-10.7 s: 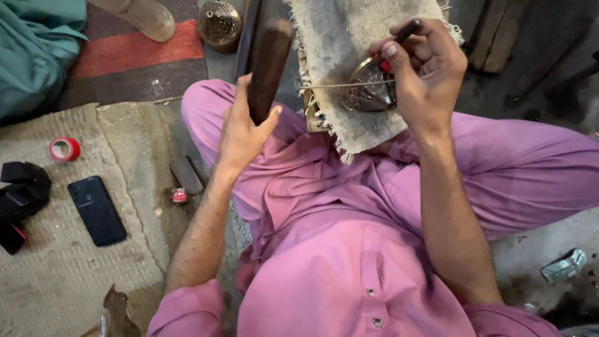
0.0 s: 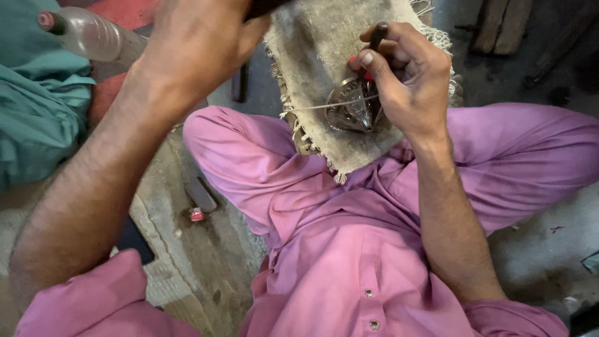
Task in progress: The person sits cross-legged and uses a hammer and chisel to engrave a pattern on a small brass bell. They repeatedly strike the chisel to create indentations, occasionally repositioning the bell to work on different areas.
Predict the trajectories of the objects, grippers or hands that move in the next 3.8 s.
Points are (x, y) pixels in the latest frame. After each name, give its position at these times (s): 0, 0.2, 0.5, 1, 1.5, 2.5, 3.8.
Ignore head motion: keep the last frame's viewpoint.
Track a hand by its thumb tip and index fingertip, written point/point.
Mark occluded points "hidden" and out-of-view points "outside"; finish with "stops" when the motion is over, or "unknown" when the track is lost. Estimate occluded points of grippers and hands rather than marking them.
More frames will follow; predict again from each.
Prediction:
dark wooden mallet bar: hidden (247, 13) (251, 34) (260, 104) (260, 108) (260, 108) (301, 114)
thin metal chisel: (372, 54) (372, 54) (461, 45) (472, 65) (489, 81) (432, 110) (341, 89)
conical engraved brass bell: (355, 106) (355, 106) (355, 106) (355, 106) (374, 96) (360, 100) (360, 100)
right hand: (366, 51)/(369, 42) (373, 49)/(373, 41) (469, 39)/(466, 34) (489, 38)/(496, 26) (501, 45)/(508, 32) (418, 110)/(420, 91) (324, 67)/(335, 50)

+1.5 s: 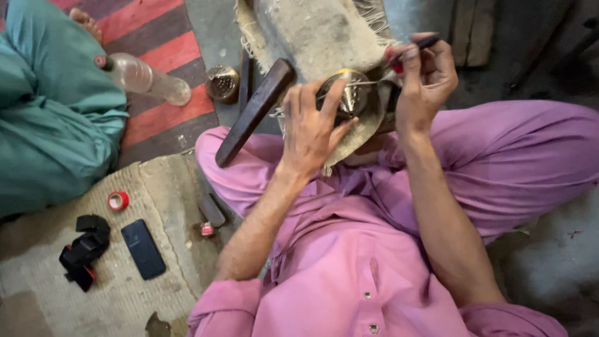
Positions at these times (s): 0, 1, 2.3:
dark wooden mallet bar: (255, 112) (255, 112) (280, 107)
thin metal chisel: (407, 53) (386, 94) (293, 67)
left hand: (352, 122)/(343, 77) (331, 126)/(321, 122) (297, 124)/(290, 112)
right hand: (406, 24)/(410, 15) (376, 96)/(374, 80) (279, 51)/(284, 38)

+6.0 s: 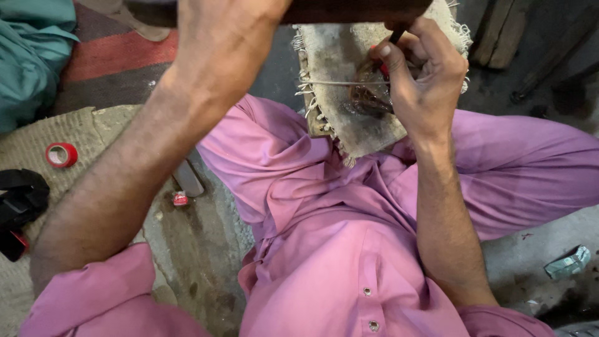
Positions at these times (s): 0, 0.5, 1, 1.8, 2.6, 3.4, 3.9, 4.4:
dark wooden mallet bar: hidden hidden (268, 9) (270, 34) (309, 12) outside outside outside
thin metal chisel: (389, 47) (391, 45) (411, 39) (433, 15) (418, 31) (413, 35) (414, 28) (411, 32)
right hand: (386, 40)/(392, 23) (387, 41)/(391, 25) (411, 37)/(418, 25) (423, 12)/outside (413, 26)/(423, 12) (406, 32)/(417, 13) (409, 23)/(422, 7) (409, 25)/(421, 1)

